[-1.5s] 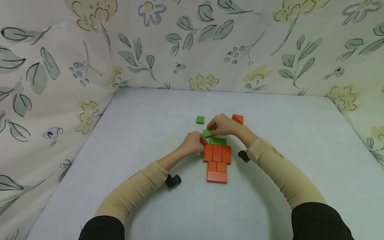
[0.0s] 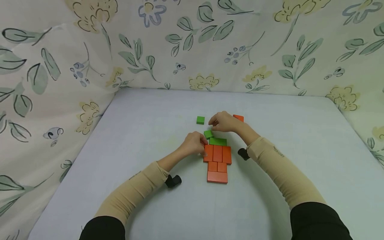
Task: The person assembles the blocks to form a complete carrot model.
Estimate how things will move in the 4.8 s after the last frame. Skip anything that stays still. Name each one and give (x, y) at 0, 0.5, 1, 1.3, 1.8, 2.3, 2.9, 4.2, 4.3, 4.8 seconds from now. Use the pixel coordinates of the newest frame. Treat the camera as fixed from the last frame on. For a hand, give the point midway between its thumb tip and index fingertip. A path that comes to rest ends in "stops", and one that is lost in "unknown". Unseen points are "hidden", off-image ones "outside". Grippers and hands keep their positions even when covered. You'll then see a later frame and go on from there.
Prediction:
small green square block: (200, 120) (201, 120) (208, 123) (216, 125) (229, 136) stops
orange triangular block: (239, 119) (239, 119) (239, 119) (239, 119) (239, 119) (239, 119) (239, 119) (237, 128) (233, 134) (219, 182)
right hand: (210, 127) (201, 118) (210, 123) (217, 125) (230, 136) (230, 136) (232, 127) (242, 131) (238, 137) (224, 185)

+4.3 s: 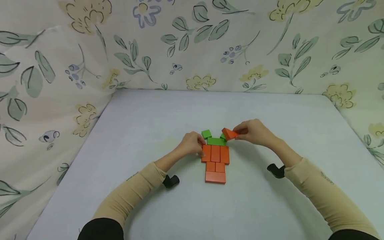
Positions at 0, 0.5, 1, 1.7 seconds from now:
orange triangular block: (229, 134) (216, 183) stops
right hand: (235, 137) (221, 185) stops

